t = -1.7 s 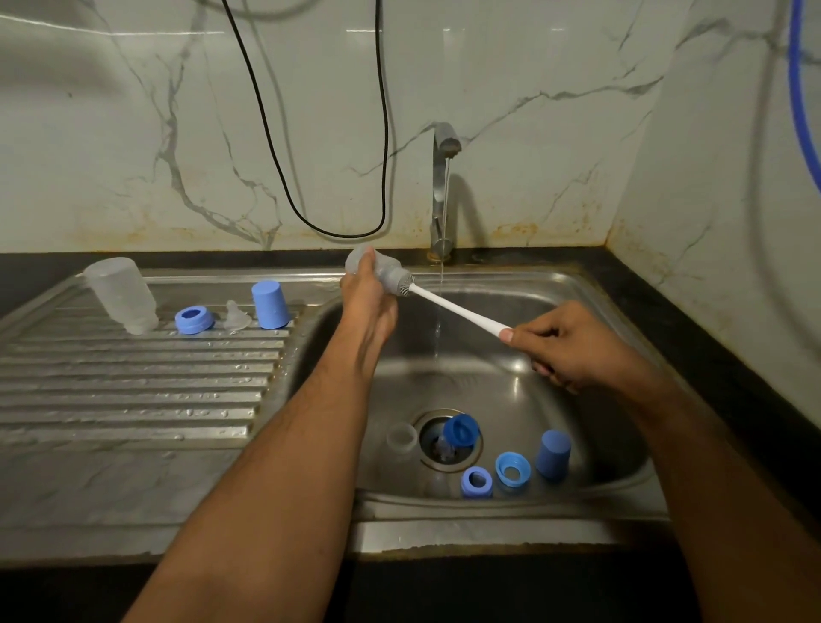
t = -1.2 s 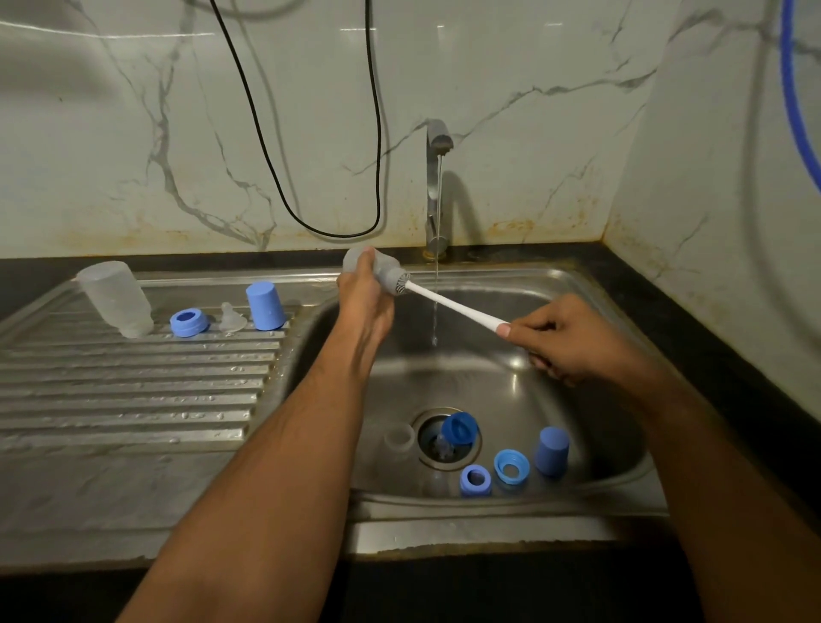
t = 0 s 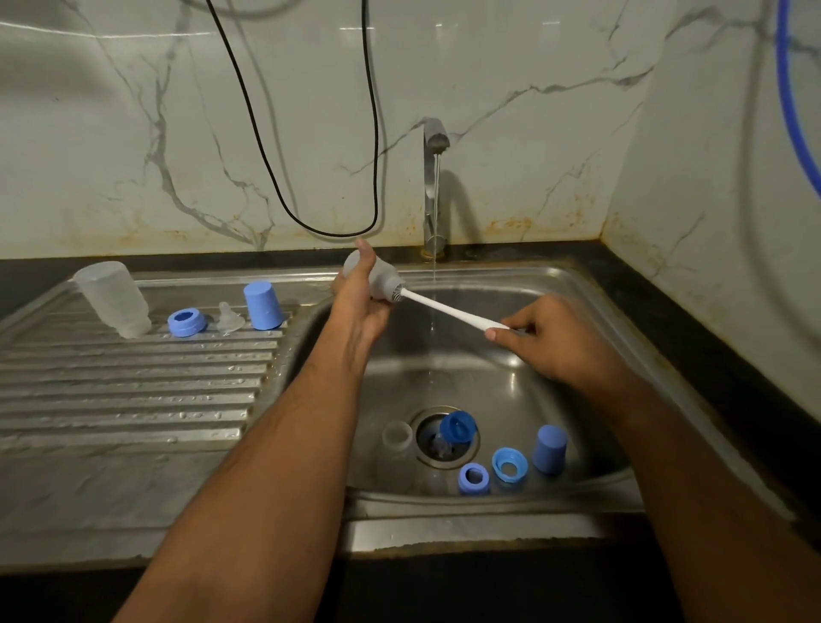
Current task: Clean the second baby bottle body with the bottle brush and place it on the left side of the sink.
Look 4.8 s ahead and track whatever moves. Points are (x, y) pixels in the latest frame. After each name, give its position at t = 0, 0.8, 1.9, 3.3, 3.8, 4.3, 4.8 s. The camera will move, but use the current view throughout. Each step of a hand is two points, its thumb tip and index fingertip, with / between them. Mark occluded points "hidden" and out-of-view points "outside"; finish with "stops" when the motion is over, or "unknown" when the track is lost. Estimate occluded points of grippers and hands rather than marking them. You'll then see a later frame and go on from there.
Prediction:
white bottle brush with gray bristles: (455, 312) (458, 318) (461, 322) (469, 318) (477, 290) (455, 298) (454, 316)
left hand: (370, 237)/(368, 266) (385, 257)/(374, 268) (384, 257)/(384, 275) (375, 271)/(376, 263) (368, 253)/(361, 263) (395, 264)/(379, 271) (387, 276)/(362, 261)
right hand: (489, 330)/(494, 331) (493, 332)/(498, 351) (497, 334)/(508, 356) (507, 334)/(515, 356) (518, 316)/(517, 331) (477, 319)/(471, 317) (476, 335)/(471, 341)

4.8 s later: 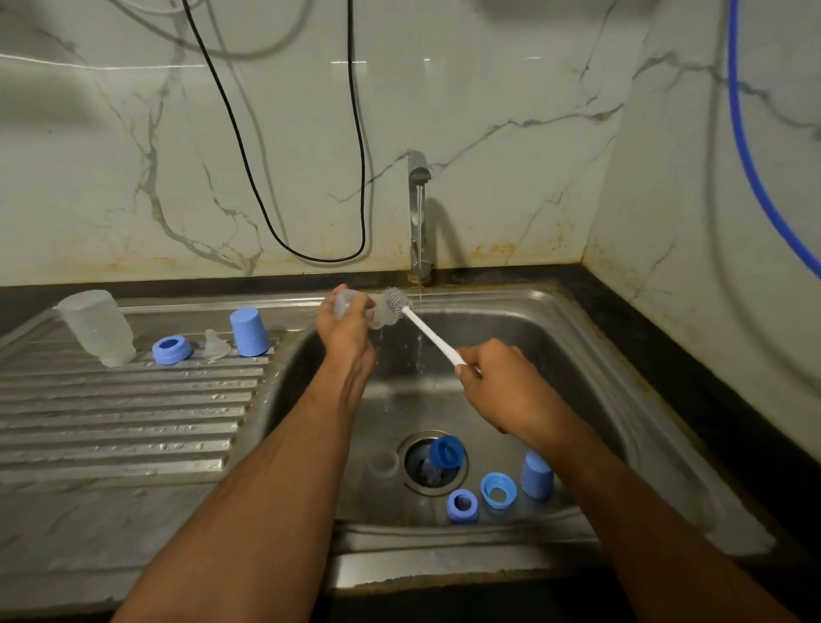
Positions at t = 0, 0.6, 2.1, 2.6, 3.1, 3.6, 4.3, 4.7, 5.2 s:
clear baby bottle with printed design: (366, 307) (370, 313) (342, 309) (348, 309) (348, 307) (355, 309) stops
white bottle brush with gray bristles: (439, 342) (427, 338) (417, 347) (419, 349) (415, 350) (411, 337) (410, 341) (405, 337) (411, 343)
left hand: (374, 302)/(349, 287) (371, 292)/(351, 298) (359, 301)/(336, 299) (352, 302)/(341, 297) (349, 294)/(352, 289) (334, 294)/(344, 295) (332, 278)/(353, 291) (333, 286)/(357, 293) (335, 283)/(347, 296)
right hand: (460, 360)/(456, 366) (450, 358)/(445, 364) (442, 368)/(438, 381) (439, 366)/(435, 371) (435, 369)/(434, 379) (429, 357)/(427, 367) (435, 360)/(428, 363) (427, 359)/(422, 366) (436, 364)/(432, 375)

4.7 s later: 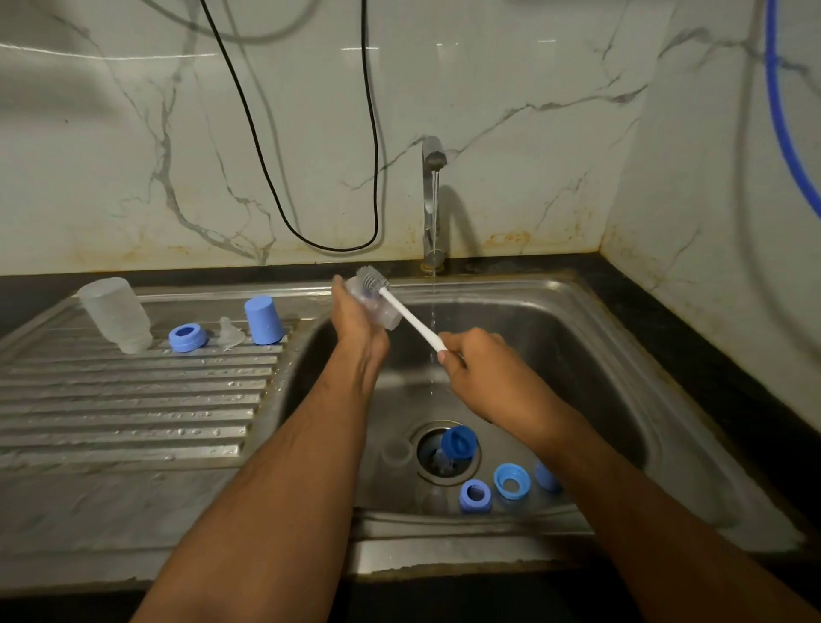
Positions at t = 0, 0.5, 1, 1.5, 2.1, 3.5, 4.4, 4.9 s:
clear baby bottle with printed design: (372, 302) (367, 302) (368, 304) (377, 303) (370, 300) (372, 302) (414, 306) (413, 304)
white bottle brush with gray bristles: (419, 326) (425, 332) (432, 334) (422, 326) (427, 328) (427, 331) (466, 311) (460, 317)
left hand: (346, 275)/(370, 282) (348, 272)/(360, 285) (341, 269)/(359, 289) (350, 268)/(366, 287) (354, 267)/(363, 289) (352, 268)/(363, 288) (432, 303)/(412, 280) (425, 313)/(407, 286)
right hand: (441, 348)/(437, 355) (451, 353)/(447, 364) (457, 354)/(451, 365) (440, 348)/(438, 356) (447, 352)/(441, 360) (450, 354)/(444, 365) (486, 331)/(477, 326) (483, 336)/(481, 331)

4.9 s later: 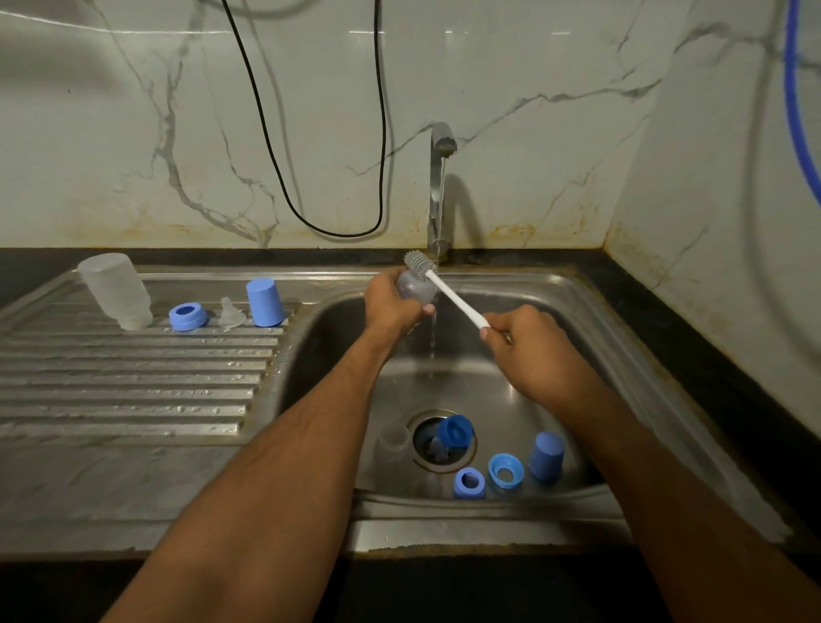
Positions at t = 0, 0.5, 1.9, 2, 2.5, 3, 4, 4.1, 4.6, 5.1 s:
clear baby bottle with printed design: (416, 292) (422, 298) (433, 301) (433, 302) (433, 304) (432, 310) (431, 329) (432, 325) (433, 317) (431, 299)
white bottle brush with gray bristles: (463, 306) (465, 314) (510, 310) (510, 309) (505, 310) stops
left hand: (428, 301)/(411, 274) (431, 312)/(416, 282) (448, 300)/(414, 282) (446, 297)/(412, 282) (429, 288)/(423, 303) (429, 290)/(432, 313) (442, 337)/(420, 309) (441, 336)/(422, 310) (444, 327)/(423, 303) (446, 322)/(425, 297)
right hand: (486, 325)/(483, 321) (486, 331)/(479, 327) (535, 325)/(524, 319) (533, 324)/(524, 318) (530, 325)/(522, 319) (528, 325)/(517, 323) stops

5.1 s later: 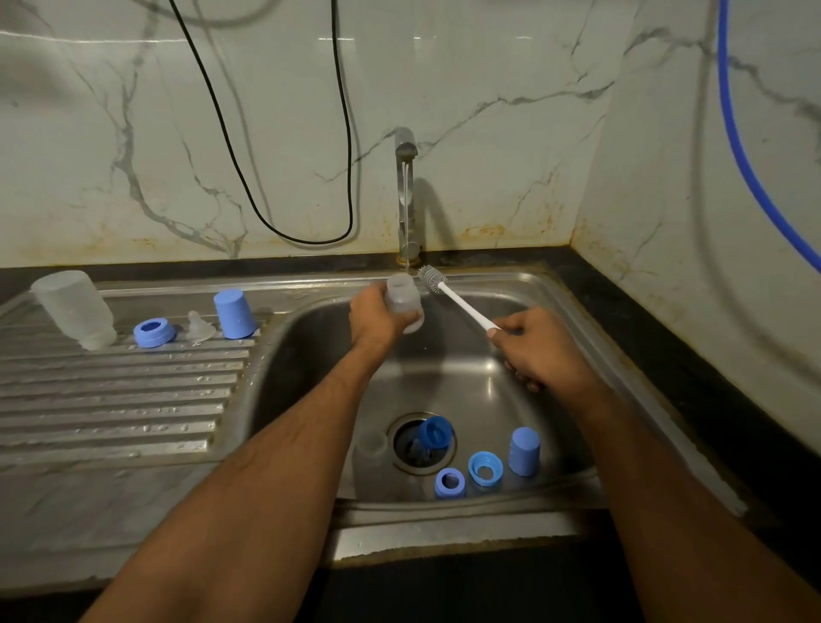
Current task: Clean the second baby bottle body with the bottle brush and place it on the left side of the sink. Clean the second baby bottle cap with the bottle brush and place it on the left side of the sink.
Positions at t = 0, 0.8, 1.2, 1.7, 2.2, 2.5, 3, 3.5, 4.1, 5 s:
clear baby bottle with printed design: (404, 302) (395, 331) (377, 331) (361, 307) (292, 272) (142, 293) (44, 332) (51, 342) stops
white bottle brush with gray bristles: (472, 312) (466, 328) (459, 345) (449, 354) (384, 310) (284, 286) (189, 296) (193, 299) (209, 301) (366, 294)
left hand: (419, 324)/(398, 300) (408, 336)/(381, 318) (400, 334)/(362, 326) (383, 318)/(346, 288) (312, 284)/(270, 249) (155, 306)/(104, 279) (49, 346)/outside (52, 354)/(4, 329) (48, 356)/outside (187, 302)/(139, 278)
right hand: (494, 325)/(490, 318) (489, 336)/(484, 336) (482, 354)/(479, 361) (474, 361)/(470, 367) (408, 328)/(400, 342) (305, 306)/(302, 328) (217, 318)/(214, 346) (217, 319)/(212, 339) (231, 319)/(227, 329) (392, 320)/(383, 334)

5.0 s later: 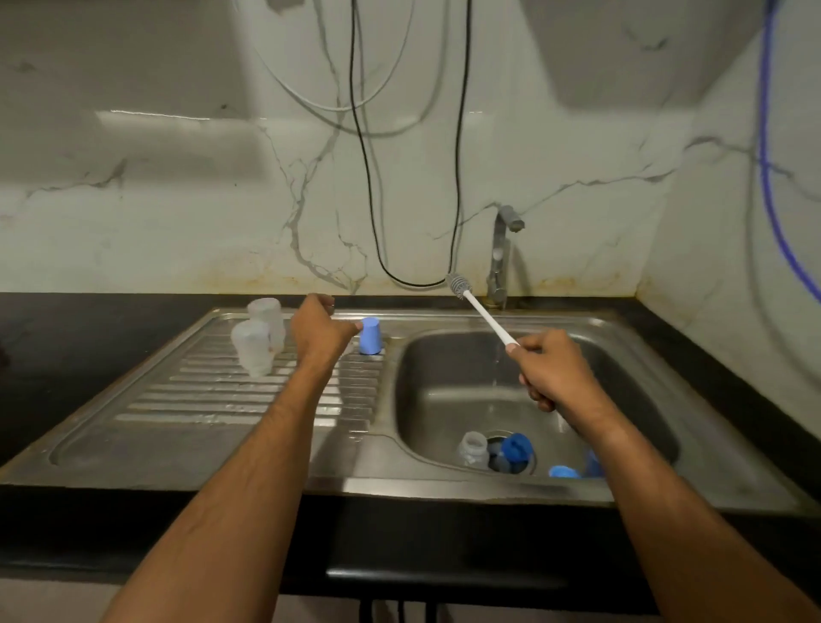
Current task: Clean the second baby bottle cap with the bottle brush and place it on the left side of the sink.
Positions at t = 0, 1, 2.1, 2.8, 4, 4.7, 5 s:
white bottle brush with gray bristles: (494, 324) (544, 357) (548, 360) (550, 371) (516, 358) (503, 357) (511, 353)
dark blue bottle collar cap: (517, 448) (517, 448) (487, 394) (455, 374) (457, 339) (448, 332) (452, 335)
left hand: (362, 323)/(330, 305) (514, 418)/(510, 410) (486, 392)/(487, 391) (469, 376)/(461, 364) (461, 324)/(458, 329) (450, 329)/(451, 322) (456, 331)/(459, 324)
right hand: (513, 343)/(505, 353) (563, 370)/(561, 383) (564, 372)/(565, 384) (569, 384)/(565, 392) (540, 365)/(538, 367) (523, 368)/(521, 375) (533, 363)/(534, 369)

